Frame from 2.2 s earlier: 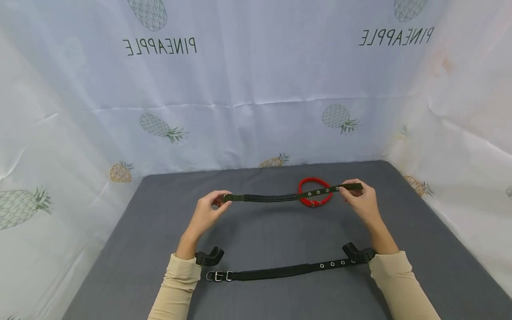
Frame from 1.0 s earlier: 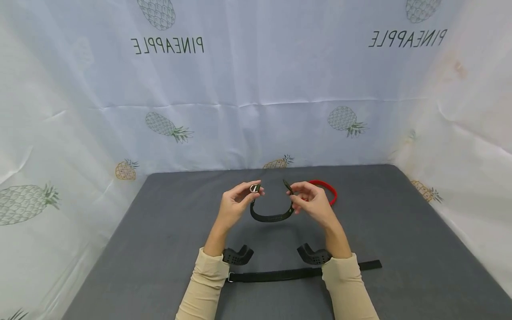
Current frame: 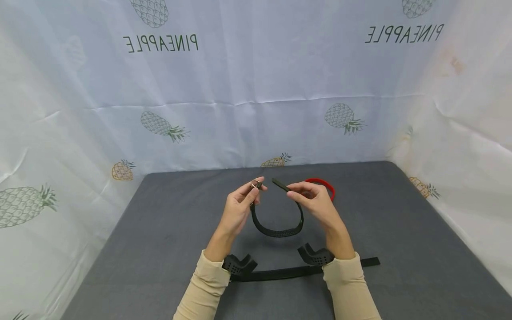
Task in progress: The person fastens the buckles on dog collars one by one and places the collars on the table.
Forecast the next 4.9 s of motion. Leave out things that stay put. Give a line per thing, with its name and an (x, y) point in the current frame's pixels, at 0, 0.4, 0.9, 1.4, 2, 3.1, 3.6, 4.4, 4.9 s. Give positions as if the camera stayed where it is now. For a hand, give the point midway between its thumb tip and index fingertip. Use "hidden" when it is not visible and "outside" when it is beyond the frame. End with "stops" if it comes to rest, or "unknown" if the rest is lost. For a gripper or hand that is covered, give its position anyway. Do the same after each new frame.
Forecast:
olive green dog collar: (277, 219) (276, 208) (275, 206) (273, 208) (272, 213) (273, 210) stops
left hand: (261, 185) (266, 191) (268, 196) (269, 201) (272, 206) (268, 198) stops
right hand: (288, 193) (284, 195) (284, 198) (281, 201) (269, 200) (277, 195) (277, 198) (275, 197) (270, 196)

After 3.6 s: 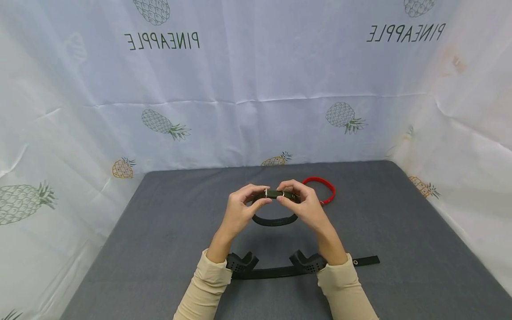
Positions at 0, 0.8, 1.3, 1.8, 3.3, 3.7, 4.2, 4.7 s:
left hand: (270, 197) (271, 195) (269, 194) (269, 193) (254, 183) (267, 193) (270, 197) (270, 199)

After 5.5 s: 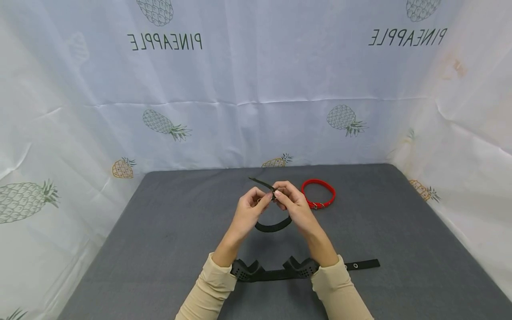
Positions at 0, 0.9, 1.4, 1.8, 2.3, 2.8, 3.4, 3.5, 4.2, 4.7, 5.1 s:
right hand: (273, 193) (276, 196) (286, 191) (289, 187) (281, 194) (285, 197) (286, 201) (285, 202) (281, 203) (283, 196) (284, 201)

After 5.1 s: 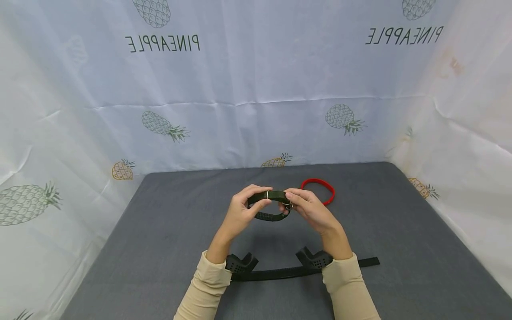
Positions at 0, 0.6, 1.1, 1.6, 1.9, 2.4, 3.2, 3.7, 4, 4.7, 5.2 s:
olive green dog collar: (270, 204) (270, 205) (271, 206) (270, 206) (267, 204) (269, 203) (271, 199) (267, 188) (270, 185) (270, 188) (269, 190)
left hand: (272, 198) (271, 200) (273, 202) (269, 199) (263, 196) (262, 197) (246, 197) (236, 211) (233, 221) (232, 229) (233, 230)
right hand: (282, 200) (282, 201) (282, 204) (283, 200) (285, 202) (287, 201) (283, 201) (277, 198) (275, 197) (271, 200) (268, 200)

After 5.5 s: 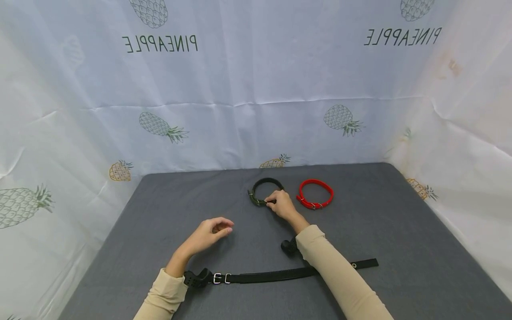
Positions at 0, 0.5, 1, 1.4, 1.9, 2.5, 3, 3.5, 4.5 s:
black dog collar: (288, 274) (288, 274) (288, 274) (288, 274) (288, 274) (288, 274) (287, 263) (285, 257) (284, 204)
left hand: (231, 232) (230, 230) (223, 226) (219, 237) (219, 260) (223, 277) (225, 267) (220, 262) (218, 215)
right hand: (265, 204) (266, 203) (283, 206) (311, 224) (345, 251) (354, 270) (351, 264) (349, 257) (346, 220)

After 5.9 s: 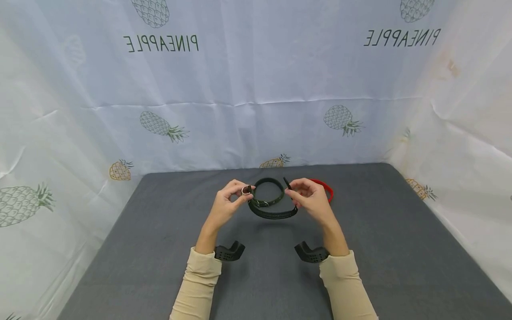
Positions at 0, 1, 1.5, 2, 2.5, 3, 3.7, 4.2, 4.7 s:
left hand: (253, 195) (260, 193) (259, 198) (263, 203) (265, 204) (266, 204) (269, 208) (270, 209) (268, 198)
right hand: (289, 193) (279, 200) (283, 202) (279, 205) (278, 206) (270, 202) (271, 206) (268, 203) (273, 196)

